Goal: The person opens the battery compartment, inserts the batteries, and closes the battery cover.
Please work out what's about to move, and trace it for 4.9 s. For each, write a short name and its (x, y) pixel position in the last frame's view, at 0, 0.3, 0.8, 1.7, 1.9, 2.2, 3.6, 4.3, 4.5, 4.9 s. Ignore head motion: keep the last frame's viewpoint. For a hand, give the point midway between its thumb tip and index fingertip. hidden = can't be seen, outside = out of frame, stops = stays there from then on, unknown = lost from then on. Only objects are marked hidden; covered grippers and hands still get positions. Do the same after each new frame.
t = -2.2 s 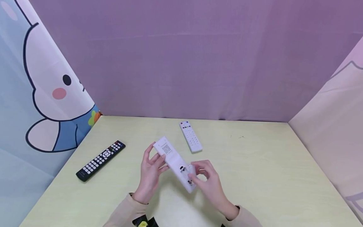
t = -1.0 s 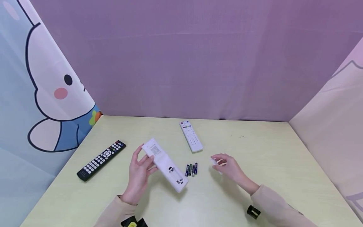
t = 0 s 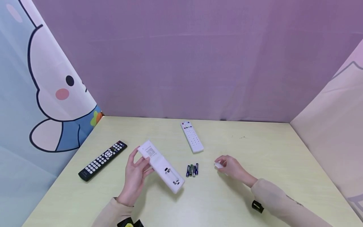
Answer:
right hand: (215, 167) (216, 168) (216, 168) (204, 162) (201, 162) (197, 163) (194, 168) (196, 165) (196, 165) (193, 167)

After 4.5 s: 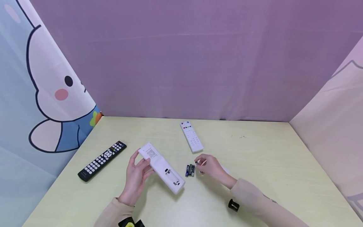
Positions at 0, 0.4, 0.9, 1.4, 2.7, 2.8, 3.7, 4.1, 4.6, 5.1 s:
large white remote control: (162, 168) (162, 168) (164, 166) (166, 166) (169, 165) (169, 165) (170, 166) (170, 166) (169, 166) (167, 167)
blue battery: (199, 167) (195, 166) (190, 168) (185, 171) (181, 172) (181, 172) (182, 174) stops
left hand: (141, 156) (142, 155) (143, 155) (145, 153) (149, 153) (149, 153) (149, 153) (150, 153) (149, 154) (147, 155)
right hand: (195, 165) (193, 167) (187, 169) (185, 173) (182, 175) stops

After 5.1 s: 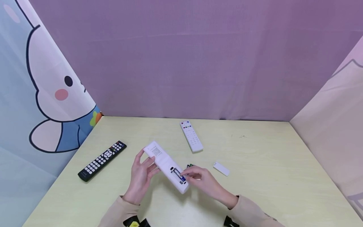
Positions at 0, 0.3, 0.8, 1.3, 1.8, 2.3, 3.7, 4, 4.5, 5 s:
large white remote control: (167, 167) (165, 167) (162, 168) stops
blue battery: (179, 175) (177, 176) (174, 176) stops
left hand: (146, 155) (144, 155) (141, 157) stops
right hand: (182, 177) (184, 174) (188, 171) (191, 169) (192, 169) (192, 170) (193, 170) (193, 168) (193, 166) (190, 167)

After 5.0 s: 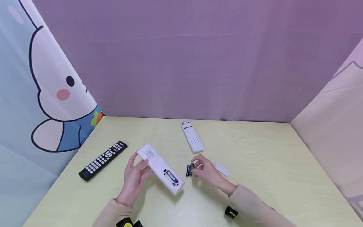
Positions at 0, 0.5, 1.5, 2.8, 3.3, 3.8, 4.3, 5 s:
large white remote control: (161, 169) (162, 169) (165, 168) stops
blue battery: (172, 177) (173, 176) (177, 176) (180, 177) (180, 176) (180, 175) (180, 175) hidden
blue battery: (193, 166) (189, 167) (185, 171) (177, 175) (178, 177) stops
left hand: (140, 157) (141, 156) (145, 155) stops
right hand: (191, 167) (189, 168) (185, 167) (175, 173) (174, 175) (173, 184) (174, 184) (175, 186)

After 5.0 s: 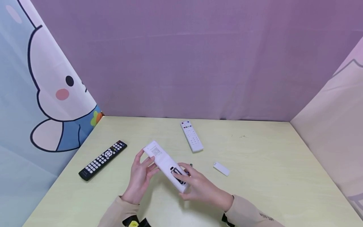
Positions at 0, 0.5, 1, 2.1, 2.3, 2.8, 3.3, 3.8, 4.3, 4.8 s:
white battery cover: (222, 169) (222, 169) (222, 169) (222, 169) (222, 169) (222, 169) (222, 169) (219, 166) (218, 166) (215, 164)
right hand: (175, 185) (175, 185) (177, 183) (203, 165) (207, 164) (213, 165) (216, 165) (216, 166) (216, 167) (212, 164)

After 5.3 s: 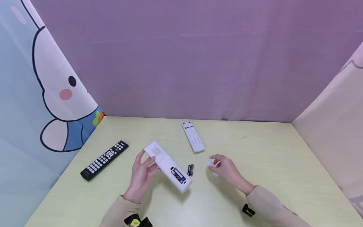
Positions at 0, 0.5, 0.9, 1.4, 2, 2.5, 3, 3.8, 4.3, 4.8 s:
white battery cover: (212, 165) (205, 164) (199, 166) (192, 167) (189, 169) (187, 170) (186, 170) (186, 172) (185, 174) (185, 176)
left hand: (147, 154) (147, 154) (149, 154) (150, 153) (152, 154) stops
right hand: (208, 163) (202, 162) (197, 163) (190, 165) (186, 168) (183, 170) (183, 170) (181, 172) (181, 174) (181, 182)

